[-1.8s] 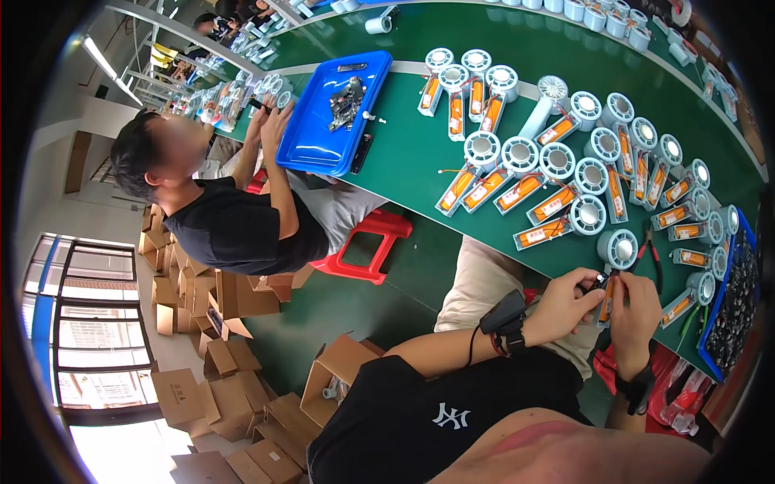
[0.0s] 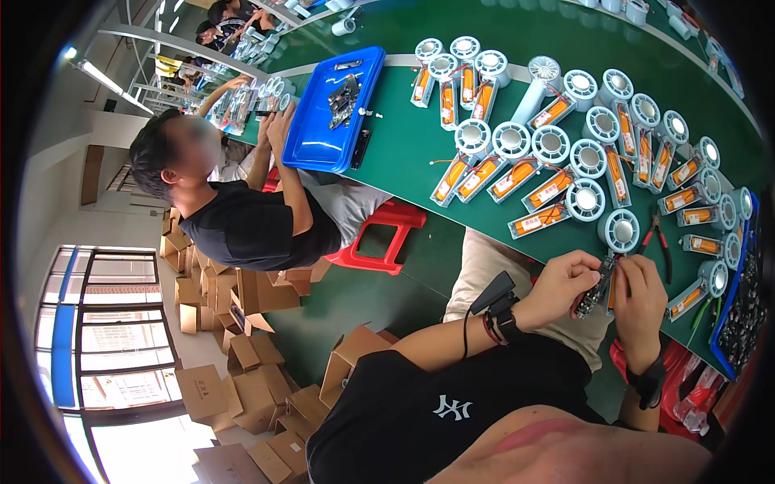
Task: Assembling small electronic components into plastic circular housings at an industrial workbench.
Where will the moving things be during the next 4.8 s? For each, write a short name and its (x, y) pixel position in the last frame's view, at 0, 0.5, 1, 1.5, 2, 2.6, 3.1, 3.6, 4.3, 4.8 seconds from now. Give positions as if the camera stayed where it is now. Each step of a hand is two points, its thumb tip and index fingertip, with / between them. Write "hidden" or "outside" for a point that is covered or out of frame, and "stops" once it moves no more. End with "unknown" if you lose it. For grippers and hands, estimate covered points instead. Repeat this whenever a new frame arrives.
light blue handheld fan housing: (616, 254) (615, 253) (616, 252) (618, 250) (625, 258) (658, 54) (638, 43) stops
small black circuit board: (595, 290) (603, 289) (609, 285) (612, 274) (630, 286) (662, 74) (643, 59) stops
light blue handheld fan housing: (700, 288) (700, 288) (700, 288) (700, 288) (700, 288) (700, 288) (700, 288) (692, 299) (613, 269) (602, 244)
left hand: (597, 274)/(600, 271) (602, 277)/(603, 270) (606, 268)/(602, 259) (607, 296)/(595, 275) (608, 318)/(604, 292) unknown
right hand: (624, 269)/(625, 261) (617, 284)/(621, 261) (618, 280)/(621, 269) (616, 282)/(623, 266) (620, 294)/(636, 281) (654, 63)/(667, 74) (730, 172)/(738, 150) (701, 283)/(717, 265) (602, 247)/(610, 230) (739, 294)/(749, 284)

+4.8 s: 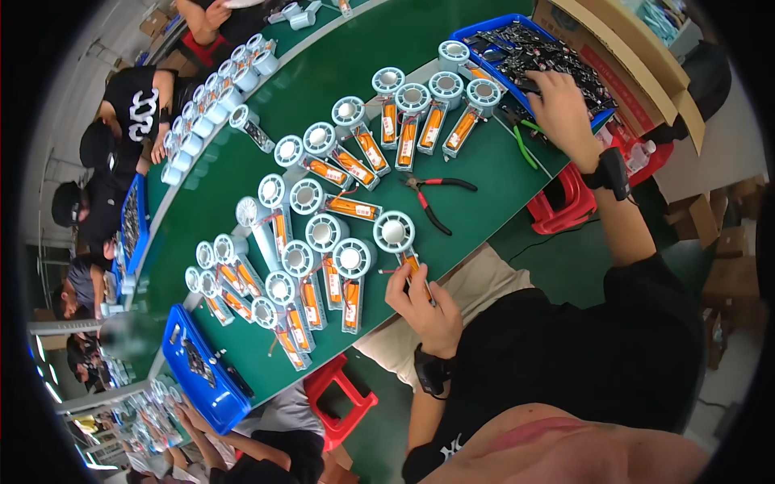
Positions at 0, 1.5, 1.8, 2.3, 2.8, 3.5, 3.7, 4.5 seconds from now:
small black circuit board: hidden hidden hidden hidden (549, 78) (398, 309) (404, 297) (400, 288)
left hand: (431, 285)/(420, 264) (410, 307)/(398, 298) (415, 304)/(405, 295) (421, 306)/(413, 298) (433, 303)/(424, 294) (409, 300)/(381, 281) (420, 290)/(389, 268) (406, 288)/(391, 266)
right hand: (534, 92)/(531, 74) (569, 92)/(568, 84) (570, 79)/(569, 70) (560, 67)/(557, 56) (546, 82)/(547, 72) (424, 278)/(409, 269) (418, 273)/(405, 269) (416, 277)/(406, 267)

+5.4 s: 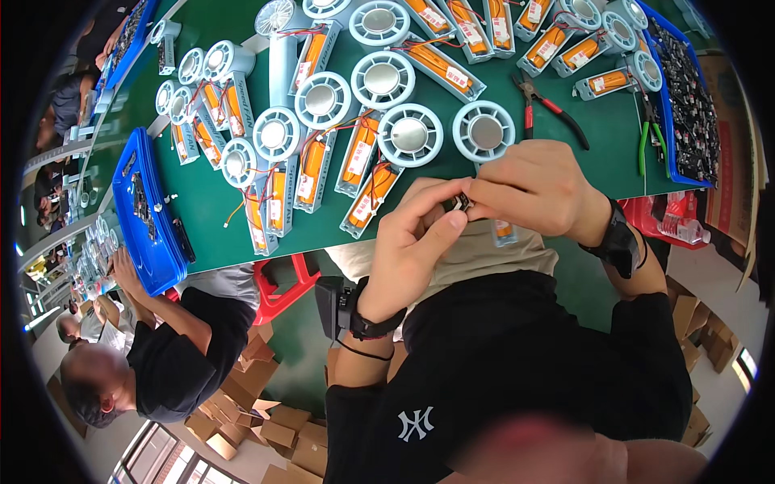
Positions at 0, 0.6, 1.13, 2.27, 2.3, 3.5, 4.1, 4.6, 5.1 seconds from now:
small black circuit board: (453, 207) (441, 219) (462, 206) (475, 203) (474, 202) (482, 215) (478, 204) (475, 202) (473, 200)
left hand: (457, 216)/(464, 182) (442, 205)/(456, 173) (469, 215)/(464, 178) (482, 205)/(483, 179) (482, 204)/(482, 177) (483, 227)/(486, 199) (479, 221)/(482, 189) (477, 213)/(480, 180) (478, 212)/(485, 177)
right hand: (484, 212)/(475, 190) (490, 200)/(486, 192) (490, 201)/(486, 192) (495, 201)/(494, 185) (494, 199)/(494, 184) (510, 186)/(505, 180) (505, 180)/(502, 165) (499, 179)/(493, 166) (498, 187)/(493, 175)

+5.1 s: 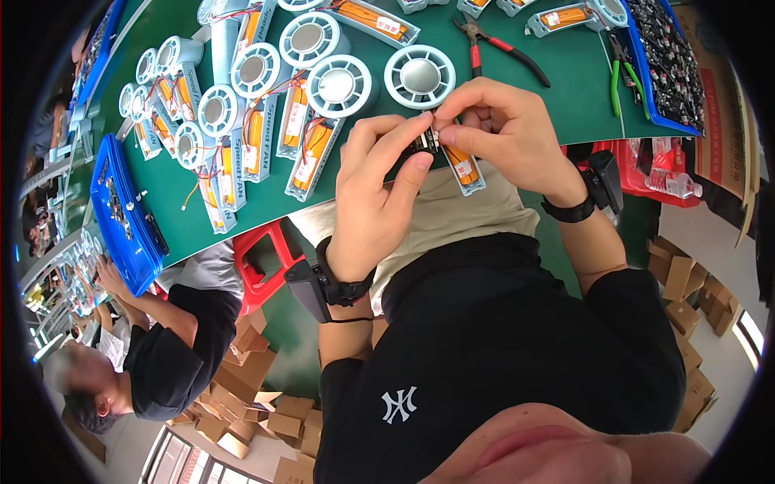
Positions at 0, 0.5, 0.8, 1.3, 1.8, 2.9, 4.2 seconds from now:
light blue handheld fan housing: (437, 111) (435, 111) (449, 109) (448, 100) (443, 106) (442, 104) (443, 99)
small black circuit board: (419, 146) (426, 145) (444, 149) (432, 134) (438, 127) (439, 126) (451, 150)
left hand: (427, 160)/(429, 121) (432, 161)/(439, 123) (438, 159)/(454, 125) (436, 152)/(449, 114) (435, 141)/(433, 107) (448, 136)/(440, 109) (443, 134)/(441, 108)
right hand: (447, 131)/(440, 118) (451, 135)/(454, 124) (469, 139)/(471, 127) (471, 124)/(484, 109) (469, 118)/(464, 106) (458, 111)/(450, 99) (472, 120)/(453, 99)

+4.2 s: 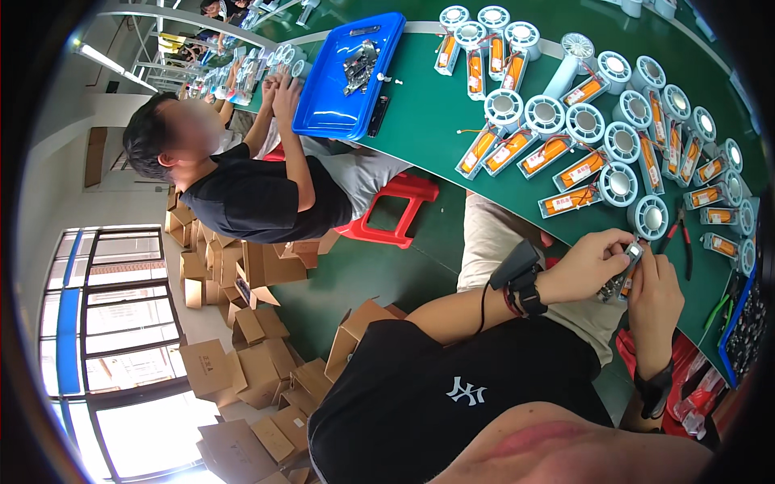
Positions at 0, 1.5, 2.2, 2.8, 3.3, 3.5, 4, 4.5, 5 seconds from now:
light blue handheld fan housing: (641, 240) (649, 237) (642, 238) (646, 239) (658, 258) (725, 130) (715, 99) (681, 37) (681, 37)
small black circuit board: (621, 271) (642, 269) (640, 272) (647, 263) (665, 294) (732, 159) (715, 117) (676, 49) (676, 49)
left hand: (628, 258)/(636, 243) (644, 271)/(633, 257) (641, 280)/(633, 277) (637, 287)/(623, 273) (620, 266)/(606, 257) (619, 263)/(609, 257) (616, 251)/(605, 248) (618, 255)/(605, 253) (632, 238)/(623, 229)
right hand: (643, 265)/(645, 244) (654, 261)/(658, 251) (654, 259)/(655, 252) (644, 266)/(662, 249) (657, 292)/(675, 299) (725, 156)/(733, 178) unknown

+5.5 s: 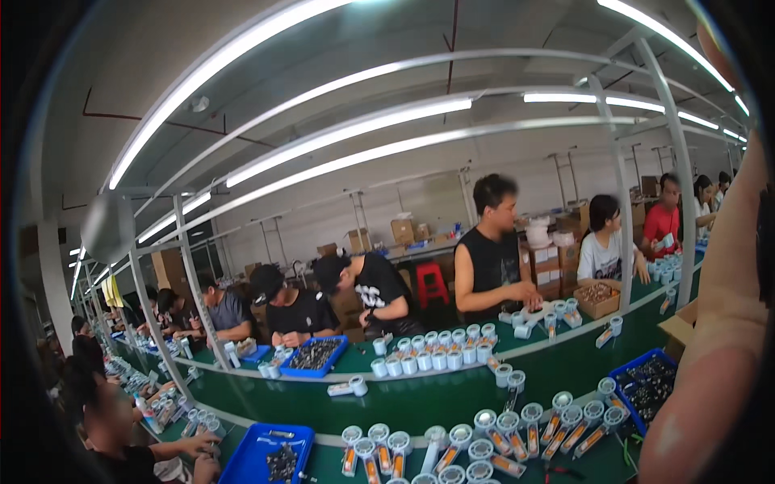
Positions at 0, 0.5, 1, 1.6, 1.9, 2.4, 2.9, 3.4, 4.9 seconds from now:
light blue handheld fan housing: (500, 370) (500, 370) (472, 379) (451, 443) outside outside outside outside outside
small black circuit board: hidden hidden hidden hidden hidden hidden hidden (651, 405) outside
right hand: (542, 78)/outside (485, 352)/(459, 307) (464, 387)/(472, 374) (486, 451)/(463, 422) outside (572, 475)/(562, 466) (658, 420)/(653, 414) (650, 412)/(650, 406) outside

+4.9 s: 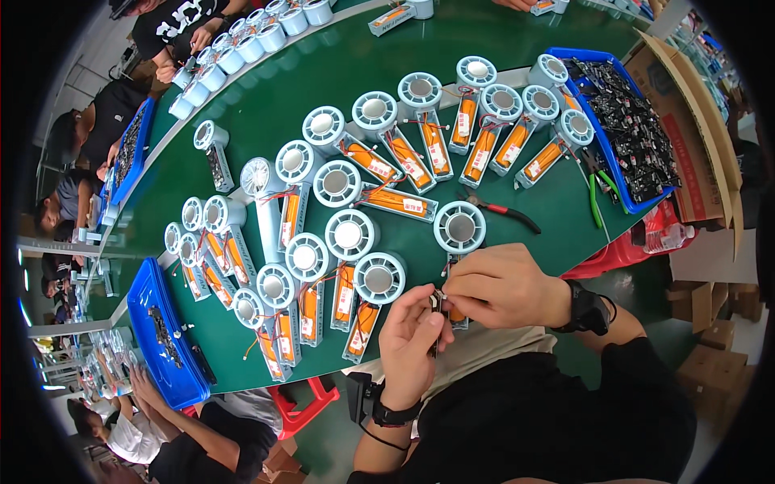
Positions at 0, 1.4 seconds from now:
light blue handheld fan housing: (459, 255) (455, 273)

